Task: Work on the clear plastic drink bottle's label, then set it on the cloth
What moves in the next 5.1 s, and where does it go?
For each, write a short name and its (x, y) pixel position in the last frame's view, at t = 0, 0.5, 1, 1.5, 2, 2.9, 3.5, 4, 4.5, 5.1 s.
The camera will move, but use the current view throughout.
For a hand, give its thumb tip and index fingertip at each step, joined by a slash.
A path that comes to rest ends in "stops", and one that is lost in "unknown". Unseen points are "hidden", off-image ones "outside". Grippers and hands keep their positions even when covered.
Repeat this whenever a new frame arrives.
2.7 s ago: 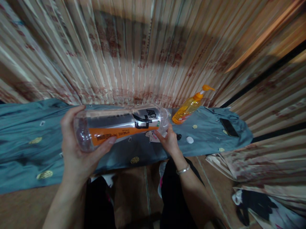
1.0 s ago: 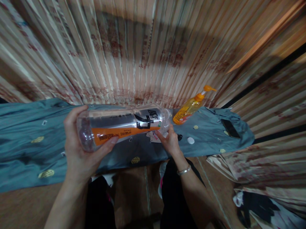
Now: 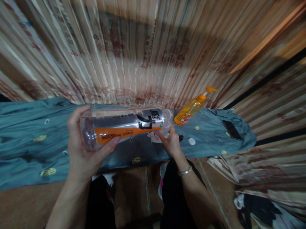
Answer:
left hand: (121, 139)/(89, 106) (121, 140)/(88, 106) (121, 139)/(89, 105) (121, 139)/(89, 106) (120, 139)/(88, 105) (121, 140)/(89, 106) (120, 139)/(88, 106) (120, 138)/(88, 105) (117, 138)/(84, 104) (117, 138)/(83, 104)

